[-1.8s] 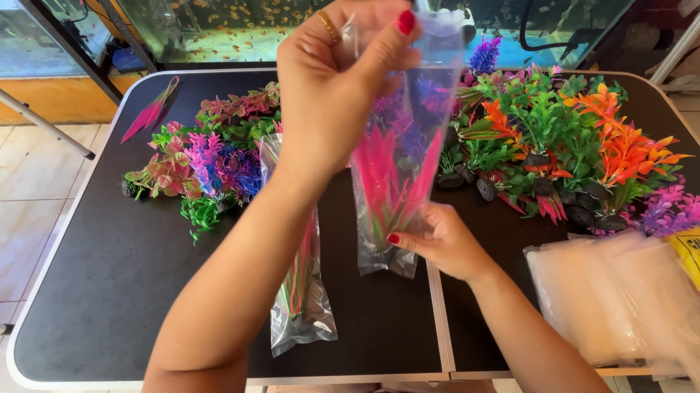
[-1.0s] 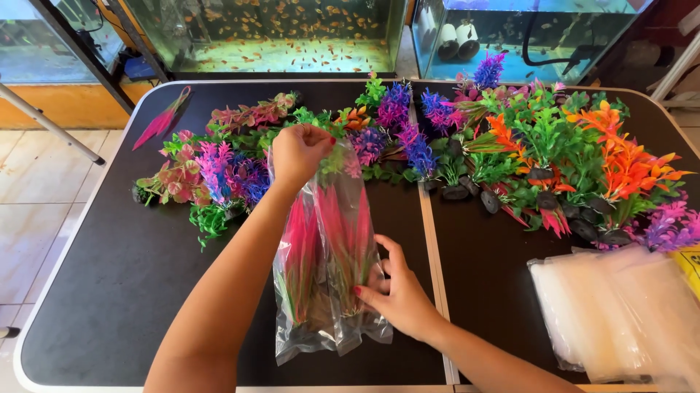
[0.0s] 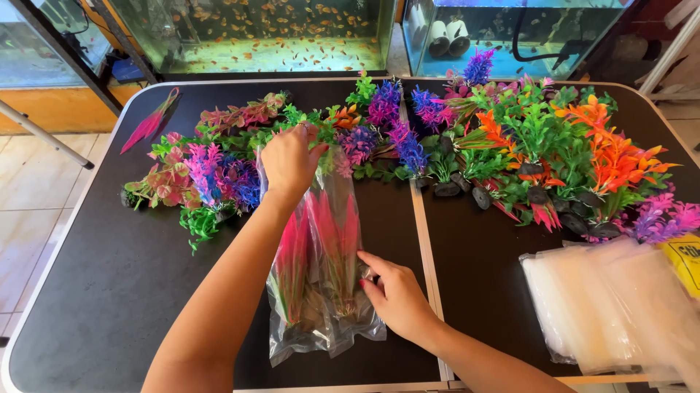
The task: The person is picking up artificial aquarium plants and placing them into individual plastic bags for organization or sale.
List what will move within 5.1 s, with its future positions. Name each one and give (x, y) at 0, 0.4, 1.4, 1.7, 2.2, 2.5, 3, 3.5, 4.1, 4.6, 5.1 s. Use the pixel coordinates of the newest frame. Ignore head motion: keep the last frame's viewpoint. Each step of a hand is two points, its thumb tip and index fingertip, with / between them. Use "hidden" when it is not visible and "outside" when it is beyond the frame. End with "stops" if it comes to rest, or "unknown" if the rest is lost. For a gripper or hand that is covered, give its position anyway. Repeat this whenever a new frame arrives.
clear bag with pink and green plant: (292, 260) (292, 260) (286, 255) (287, 250) (285, 247) (285, 248) (287, 249) (280, 252) stops
long clear plastic bag: (645, 303) (645, 303) (645, 303) (645, 303) (645, 303) (645, 303) (645, 303) (645, 303) (645, 303) (658, 296) (642, 300)
left hand: (325, 146)/(314, 135) (314, 181)/(309, 164) (285, 294)/(249, 266) (285, 294)/(262, 266) (281, 294)/(260, 268) (280, 293)/(256, 268) (281, 294)/(264, 272) (268, 294)/(251, 271) (360, 353)/(352, 298) (395, 358)/(397, 310) (390, 358)/(393, 312)
right hand: (364, 284)/(359, 251) (365, 286)/(365, 249) (369, 320)/(369, 283) (370, 322)/(367, 298) (369, 324)/(366, 301) (368, 322)/(366, 301) (374, 322)/(370, 301) (352, 344)/(348, 308) (475, 311)/(469, 291) (630, 321)/(638, 286) (659, 298)/(662, 291)

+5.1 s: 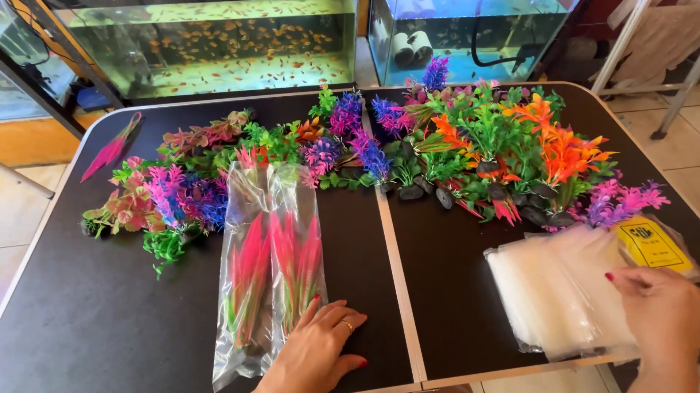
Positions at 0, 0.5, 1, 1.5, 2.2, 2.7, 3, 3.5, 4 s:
long clear plastic bag: (602, 282) (606, 279) (559, 239) (387, 307) (351, 308) (380, 297) (361, 285) (364, 282) (372, 291)
left hand: (363, 362)/(363, 315) (370, 363)/(369, 317) (371, 356)/(371, 312) (362, 293)/(369, 292) (333, 251)/(327, 252) (372, 252)/(364, 224) (379, 266)/(376, 259) (362, 246)/(364, 243) (370, 291)/(372, 289)
right hand: (616, 277)/(619, 271) (602, 258)/(603, 258) (576, 230)/(591, 225) (401, 264)/(410, 273) (382, 322)/(379, 256) (384, 242)/(389, 251) (393, 231)/(389, 227) (368, 273)/(361, 263) (383, 253)/(375, 244)

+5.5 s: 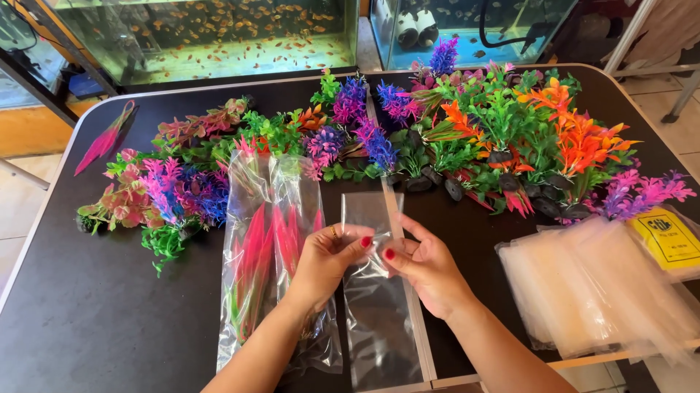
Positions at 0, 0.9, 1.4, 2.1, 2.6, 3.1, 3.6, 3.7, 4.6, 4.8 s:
long clear plastic bag: (380, 293) (369, 293) (371, 294) (377, 296) (377, 299) (370, 274) stops
orange artificial plant: (580, 136) (580, 136) (571, 133) (643, 99) (450, 150) (415, 102) (415, 122) (410, 126) (375, 153) (369, 154)
left hand: (374, 240)/(373, 232) (363, 240)/(365, 238) (368, 245)/(370, 243) (372, 237)/(376, 229) (384, 239)/(377, 239) (390, 206)/(381, 208) (390, 209)/(379, 209) (390, 208)/(381, 204) (381, 194)/(377, 192) (380, 190)/(377, 192)
right hand: (386, 253)/(395, 219) (581, 152)/(609, 134) (558, 157)/(582, 152) (623, 120)/(626, 118) (433, 164)/(445, 151) (390, 139)/(419, 115) (391, 168)/(419, 141) (384, 170)/(412, 142) (373, 190)/(389, 163) (380, 174)/(382, 159)

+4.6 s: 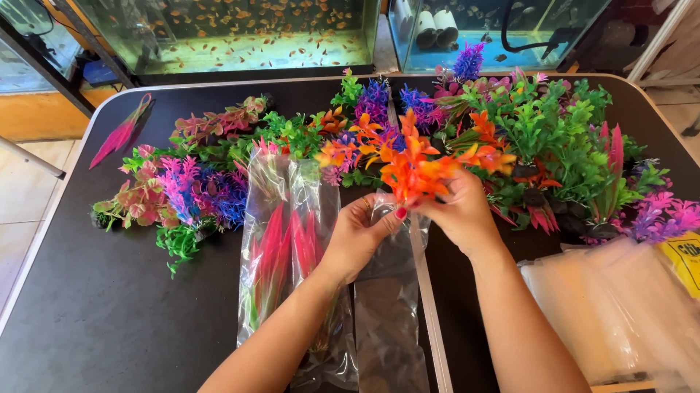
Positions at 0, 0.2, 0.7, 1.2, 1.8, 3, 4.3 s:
long clear plastic bag: (388, 293) (391, 293) (387, 294) (390, 295) (384, 301) (390, 303) (393, 307)
orange artificial plant: (413, 168) (407, 168) (400, 182) (402, 183) (399, 191) (396, 190) (393, 195)
left hand: (409, 206)/(403, 203) (408, 202)/(403, 203) (405, 207)/(397, 199) (409, 211)/(401, 204) (420, 240)/(404, 215) (417, 220)/(409, 202) (400, 193)/(392, 195)
right hand: (400, 201)/(416, 173) (408, 184)/(410, 169) (406, 208)/(405, 194) (408, 200)/(419, 153) (404, 201)/(416, 186) (404, 204)/(402, 202) (399, 225)/(402, 217)

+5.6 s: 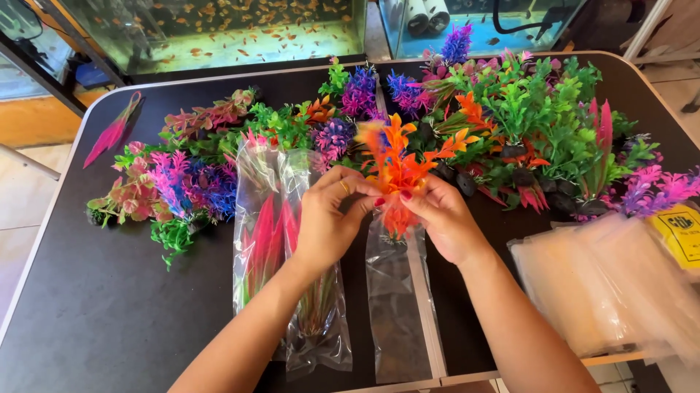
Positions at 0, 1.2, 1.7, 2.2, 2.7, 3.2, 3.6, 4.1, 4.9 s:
long clear plastic bag: (399, 286) (391, 274) (384, 287) (385, 298) (387, 296) (391, 271) (393, 286) (367, 289) (385, 282)
orange artificial plant: (398, 186) (391, 184) (380, 198) (383, 209) (379, 206) (387, 181) (400, 195) (404, 204) (408, 202)
left hand: (383, 199)/(378, 195) (373, 216)/(364, 205) (365, 219)/(352, 212) (370, 223)/(367, 216) (362, 223)/(350, 208) (372, 196)/(368, 195) (391, 198)/(387, 193) (405, 201)/(400, 195) (420, 224)/(413, 213)
right hand: (398, 189)/(406, 197) (417, 179)/(419, 189) (406, 205)/(402, 207) (402, 223)/(406, 221) (403, 222)/(406, 220) (417, 197)/(412, 200) (428, 195)/(413, 160) (400, 216)/(399, 196) (397, 215)/(408, 193)

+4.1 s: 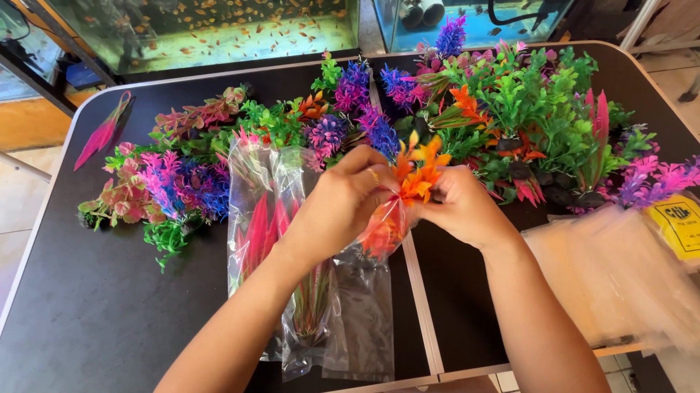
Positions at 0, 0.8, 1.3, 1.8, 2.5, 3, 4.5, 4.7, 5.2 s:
long clear plastic bag: (364, 286) (382, 279) (390, 273) (385, 268) (378, 267) (376, 266) (381, 255) (386, 252) (391, 257)
orange artificial plant: (400, 199) (404, 197) (399, 200) (393, 209) (392, 213) (392, 213) (389, 227) (392, 231) (395, 240)
left hand: (401, 196)/(396, 190) (416, 219)/(409, 208) (416, 209)/(406, 196) (406, 215)/(390, 160) (405, 213)/(374, 143) (405, 227)/(371, 148) (409, 205)/(405, 192) (410, 205)/(403, 195) (406, 204)/(361, 134)
right hand: (397, 211)/(395, 191) (393, 210)/(403, 188) (404, 199)/(411, 174) (410, 182)/(397, 168) (400, 227)/(401, 204) (408, 196)/(408, 184) (429, 204)/(403, 200) (412, 256)/(405, 223) (415, 229)/(394, 208)

